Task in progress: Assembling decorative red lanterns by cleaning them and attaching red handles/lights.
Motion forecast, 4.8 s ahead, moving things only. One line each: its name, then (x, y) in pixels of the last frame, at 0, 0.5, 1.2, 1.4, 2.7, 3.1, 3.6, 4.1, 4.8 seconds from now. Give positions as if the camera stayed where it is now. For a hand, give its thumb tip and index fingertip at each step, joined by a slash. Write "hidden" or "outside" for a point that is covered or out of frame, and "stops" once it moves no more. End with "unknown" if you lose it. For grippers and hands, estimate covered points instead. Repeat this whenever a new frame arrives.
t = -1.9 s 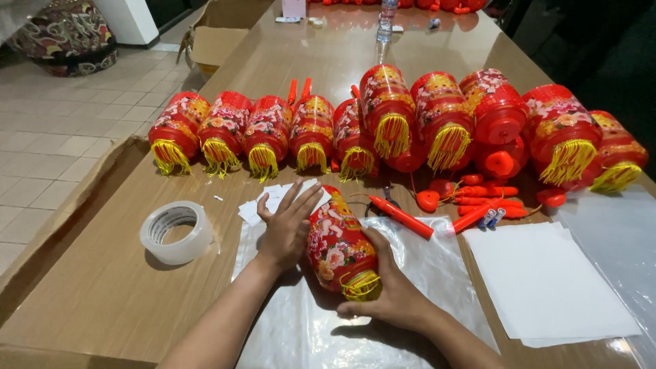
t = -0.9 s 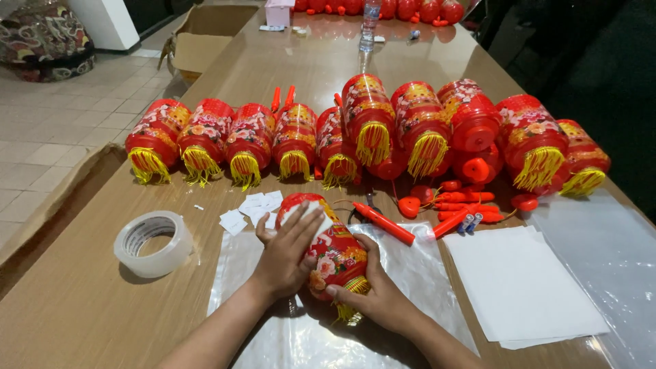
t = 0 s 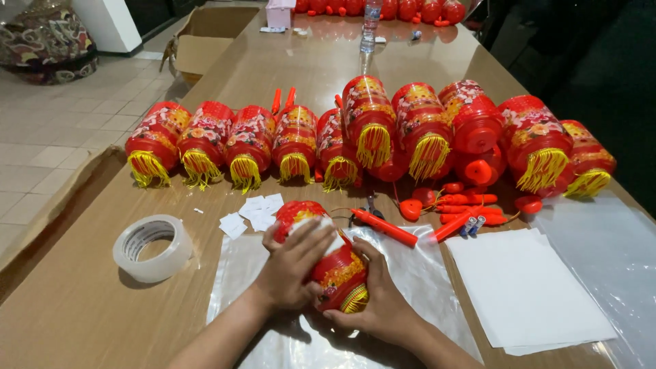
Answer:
folded white tissue: (322, 235) (301, 217) (289, 209) (289, 209) (309, 221) (317, 230) (305, 216) (284, 205) (289, 207)
left hand: (320, 287)/(336, 235) (296, 251)/(311, 214) (283, 230)/(298, 204) (281, 229)/(299, 203) (310, 245)/(321, 219) (323, 268)/(331, 230) (302, 239)/(314, 213) (280, 224)/(294, 197) (285, 225)/(298, 201)
right hand: (327, 316)/(352, 245) (324, 320)/(344, 250) (327, 319)/(337, 255) (325, 323)/(341, 253) (325, 313)/(346, 246) (333, 310)/(346, 247) (330, 315)/(337, 257) (328, 304)/(348, 242) (328, 313)/(340, 252)

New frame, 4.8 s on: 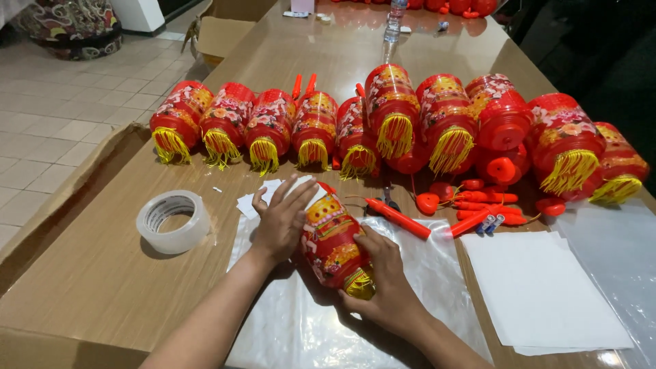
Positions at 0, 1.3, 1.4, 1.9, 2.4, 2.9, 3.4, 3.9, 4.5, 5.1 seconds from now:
red floral lantern with yellow tassel: (332, 240) (339, 234) (340, 232) (337, 240) (334, 245) (338, 235) (329, 239) (341, 239) (345, 231) (347, 224)
folded white tissue: (309, 191) (342, 219) (356, 233) (317, 196) (318, 197) (341, 218) (304, 190) (312, 193) (305, 192) (299, 188)
left hand: (303, 208)/(317, 186) (343, 262)/(357, 221) (351, 283)/(367, 234) (314, 223)/(328, 193) (309, 218)/(325, 192) (331, 258)/(352, 219) (293, 201)/(307, 181) (306, 209)/(313, 185) (303, 205)/(308, 184) (299, 202)/(298, 183)
right hand: (340, 297)/(356, 239) (347, 293)/(374, 232) (348, 292)/(377, 231) (343, 305)/(355, 242) (346, 307)/(350, 246) (357, 298)/(369, 231) (347, 297)/(349, 242) (343, 286)/(371, 230) (358, 260)/(383, 222) (390, 237)/(387, 219)

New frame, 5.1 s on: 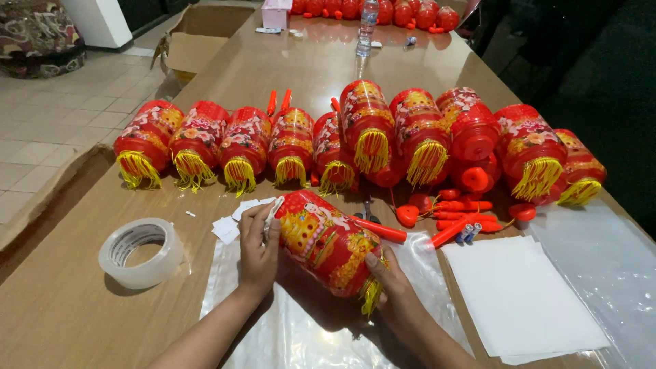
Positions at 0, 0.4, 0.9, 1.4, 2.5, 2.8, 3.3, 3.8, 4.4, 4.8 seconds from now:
red floral lantern with yellow tassel: (326, 243) (318, 248) (324, 264) (324, 261) (323, 260) (322, 259) (319, 257) (324, 256) (326, 253) (320, 253)
folded white tissue: (275, 208) (265, 217) (287, 220) (277, 211) (288, 234) (283, 230) (266, 226) (285, 229) (284, 226) (263, 210)
red lantern handle stick: (375, 229) (369, 228) (373, 230) (367, 229) (351, 217) (344, 222) (349, 217) stops
red lantern light cap: hidden hidden hidden hidden (285, 199) (271, 209) (278, 201) (275, 205) (279, 202) hidden
left hand: (275, 222)/(273, 203) (270, 222)/(268, 220) (286, 234)/(286, 220) (272, 217)/(287, 217) (303, 251)/(290, 223) (302, 251)/(286, 226) (265, 234)/(282, 224) (293, 257)/(287, 218) (292, 254)/(285, 218) (259, 221)/(258, 205)
right hand: (369, 254)/(366, 234) (346, 275)/(356, 248) (344, 281)/(350, 257) (348, 287)/(346, 247) (319, 319)/(349, 236) (318, 317)/(349, 237) (318, 317)/(350, 236) (314, 314)/(350, 234) (320, 309)/(354, 231) (320, 313)/(353, 234)

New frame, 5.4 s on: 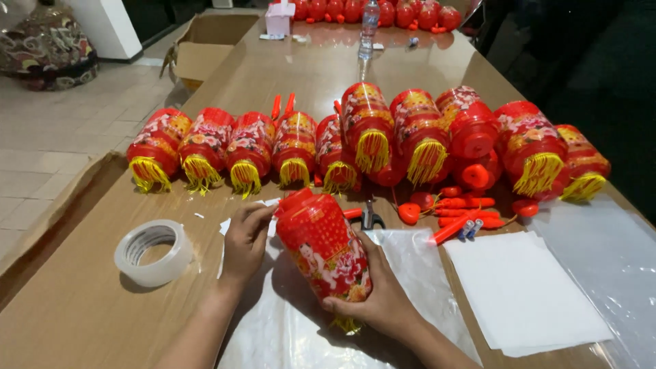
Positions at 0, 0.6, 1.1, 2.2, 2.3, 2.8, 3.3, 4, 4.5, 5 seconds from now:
folded white tissue: (273, 205) (295, 198) (287, 178) (293, 194) (290, 188) (277, 202) (277, 201) (269, 205) (273, 192) (321, 211)
red lantern handle stick: (351, 214) (352, 213) (349, 212) (349, 212) (349, 212) (339, 214) (337, 215) hidden hidden hidden
left hand: (267, 221)/(275, 205) (287, 215)/(297, 197) (279, 186)/(287, 176) (296, 202)/(298, 193) (290, 196)/(294, 189) (292, 197)/(293, 195) (288, 195)/(291, 198) (287, 194)/(287, 203) (275, 190)/(284, 195) (321, 226)/(324, 202)

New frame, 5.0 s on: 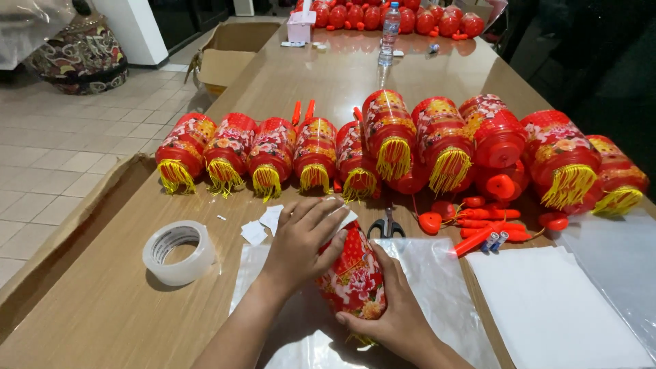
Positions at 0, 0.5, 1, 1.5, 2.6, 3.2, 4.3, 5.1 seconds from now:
red floral lantern with yellow tassel: (347, 266) (351, 259) (374, 243) (376, 241) (391, 233) (386, 236) (366, 256) (379, 255)
folded white tissue: (343, 217) (342, 228) (374, 242) (381, 271) (382, 277) (391, 288) (356, 248) (350, 261)
red lantern light cap: hidden hidden (322, 201) (328, 205) (338, 202) (332, 211) (329, 226) (329, 226)
left hand: (343, 233)/(346, 208) (342, 240)/(344, 228) (375, 268)/(380, 243) (376, 295)/(381, 279) (370, 295)/(382, 283) (385, 301)/(390, 299) (356, 255)/(358, 247) (350, 270)/(349, 266)
right hand: (338, 317)/(371, 244) (344, 308)/(373, 240) (387, 277)/(399, 234) (416, 249)/(366, 252) (439, 239)/(388, 247) (436, 230)/(381, 238) (396, 242)/(378, 251) (366, 304)/(400, 227)

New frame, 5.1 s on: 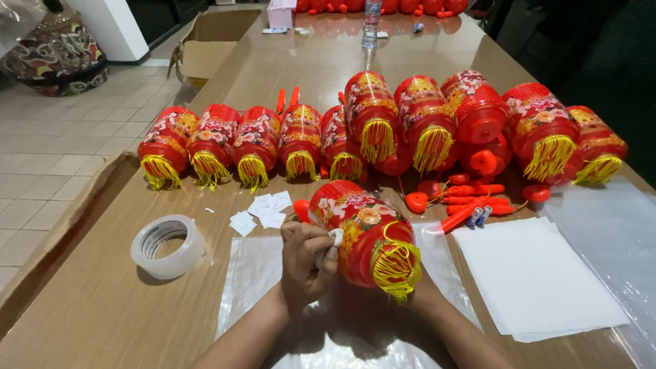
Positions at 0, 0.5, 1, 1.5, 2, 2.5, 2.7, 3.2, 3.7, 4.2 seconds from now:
red floral lantern with yellow tassel: (362, 233) (343, 259) (342, 254) (333, 250) (343, 258) (339, 253) (343, 249) (359, 233) (356, 238) (366, 233)
folded white tissue: (333, 240) (369, 259) (342, 239) (344, 235) (347, 231) (349, 228) (331, 222) (317, 247) (318, 222) (330, 244)
left hand: (333, 249)/(332, 245) (363, 272)/(361, 268) (332, 253)/(340, 247) (378, 276)/(367, 251) (361, 281)/(361, 278) (339, 232)/(344, 232) (320, 229)/(330, 221) (319, 259)/(316, 252) (315, 232)/(318, 226) (333, 255)/(333, 244)
right hand: (353, 281)/(383, 205) (350, 286)/(361, 219) (347, 287)/(360, 219) (348, 281)/(356, 222) (350, 285)/(355, 222) (345, 290)/(359, 218) (348, 286)/(366, 218) (350, 280)/(385, 210) (349, 280)/(383, 215) (356, 262)/(388, 209)

